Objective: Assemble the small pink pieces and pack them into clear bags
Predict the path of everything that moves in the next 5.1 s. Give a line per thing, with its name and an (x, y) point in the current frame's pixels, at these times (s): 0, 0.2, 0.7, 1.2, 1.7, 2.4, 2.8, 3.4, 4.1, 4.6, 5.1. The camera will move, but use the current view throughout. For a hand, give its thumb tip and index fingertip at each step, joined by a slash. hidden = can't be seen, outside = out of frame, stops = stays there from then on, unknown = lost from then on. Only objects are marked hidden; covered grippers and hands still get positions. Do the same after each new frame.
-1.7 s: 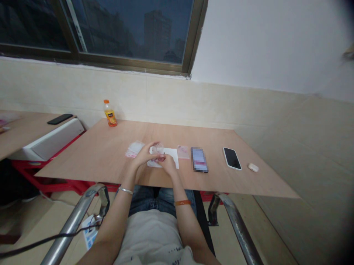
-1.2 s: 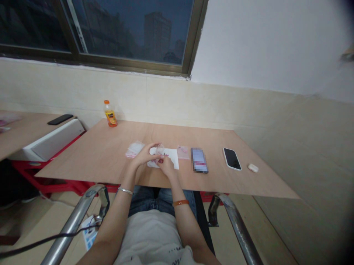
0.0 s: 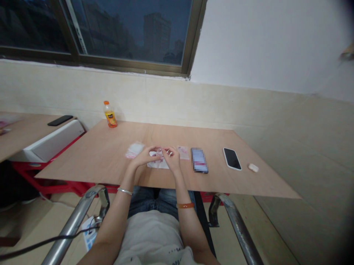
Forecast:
right hand: (164, 150)/(162, 152) (164, 150)/(162, 153) (172, 149)/(169, 149) (159, 162)/(159, 161) (160, 161)/(159, 161) (164, 149)/(163, 149) (162, 150)/(160, 150) (169, 150)/(168, 149) (163, 161)/(162, 159) (167, 162)/(162, 160) (168, 148)/(169, 147)

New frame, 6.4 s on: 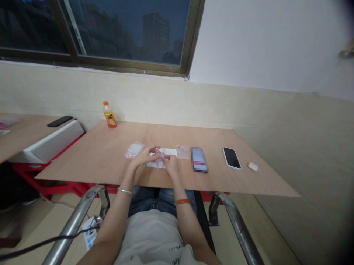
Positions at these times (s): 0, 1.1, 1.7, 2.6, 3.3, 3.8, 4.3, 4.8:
right hand: (164, 159)/(165, 158) (162, 151)/(162, 149) (169, 150)/(167, 149) (166, 152)/(165, 152) (163, 150)/(163, 151) (165, 148)/(164, 151) (166, 157)/(165, 156) (165, 159)/(164, 158)

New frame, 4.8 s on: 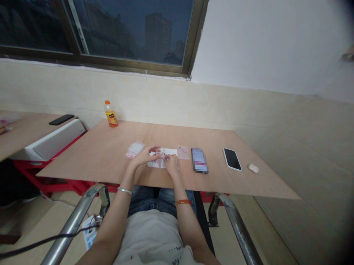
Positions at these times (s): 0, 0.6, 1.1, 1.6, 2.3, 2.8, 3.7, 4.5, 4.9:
left hand: (161, 156)/(162, 149) (162, 159)/(162, 150) (161, 156)/(162, 149) (160, 149)/(155, 144) (156, 145)/(156, 147) (160, 148)/(159, 151) (163, 147)/(162, 149) stops
right hand: (165, 159)/(165, 158) (171, 148)/(170, 148) (163, 150)/(162, 150) (158, 155)/(160, 145) (166, 150)/(165, 150) stops

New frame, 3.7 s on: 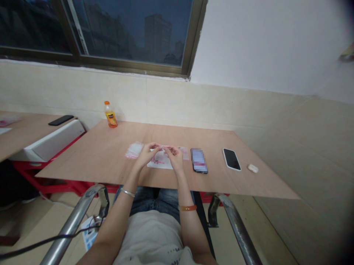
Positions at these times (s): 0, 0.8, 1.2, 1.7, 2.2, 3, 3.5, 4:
small clear zip bag: (161, 154) (161, 153) (161, 153) (162, 153) (161, 153) (169, 158) (179, 154) (184, 152)
left hand: (162, 148)/(162, 149) (160, 147)/(160, 147) (162, 148)/(161, 148) (163, 148)/(160, 149) (162, 147)/(160, 148) (169, 154)/(168, 155) (175, 154)/(176, 156) (181, 160)/(185, 159)
right hand: (165, 149)/(164, 149) (166, 148)/(165, 148) (165, 149)/(164, 148) (166, 148)/(168, 151) (167, 148)/(167, 149) (177, 158)/(175, 156) (182, 152)/(183, 153) unknown

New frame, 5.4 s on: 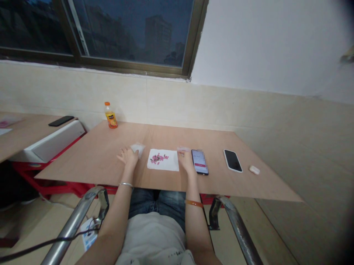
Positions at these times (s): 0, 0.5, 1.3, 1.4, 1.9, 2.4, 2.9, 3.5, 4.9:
small clear zip bag: (138, 149) (136, 151) (156, 150) (156, 150) (157, 152) (161, 154) (161, 154) (163, 155) (158, 151)
left hand: (136, 150)/(131, 150) (132, 153)/(132, 148) (158, 146)/(158, 151) (159, 148)/(158, 152) (161, 149)/(159, 153) (162, 151)/(161, 157) (161, 151)/(160, 157) (161, 150)/(158, 158) (162, 157)/(162, 144)

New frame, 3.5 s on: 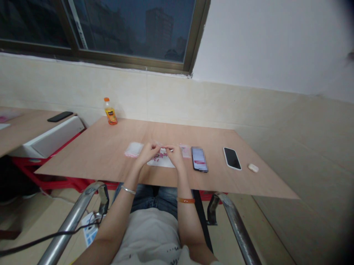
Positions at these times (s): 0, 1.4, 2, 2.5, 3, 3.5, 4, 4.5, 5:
small clear zip bag: (163, 152) (158, 148) (159, 146) (155, 146) (155, 148) (156, 150) stops
left hand: (161, 147)/(158, 154) (162, 154)/(162, 141) (162, 150)/(158, 140) (159, 150)/(156, 140) (160, 145)/(160, 145) (160, 153)/(159, 144) (161, 155)/(162, 146) (160, 155)/(160, 144) (159, 155)/(161, 143)
right hand: (166, 149)/(161, 149) (162, 149)/(161, 146) (167, 144)/(164, 145) (158, 161)/(157, 160) (159, 161)/(156, 160) (161, 153)/(160, 153) (164, 146)/(163, 146) (162, 155)/(161, 155) (160, 160)/(160, 159)

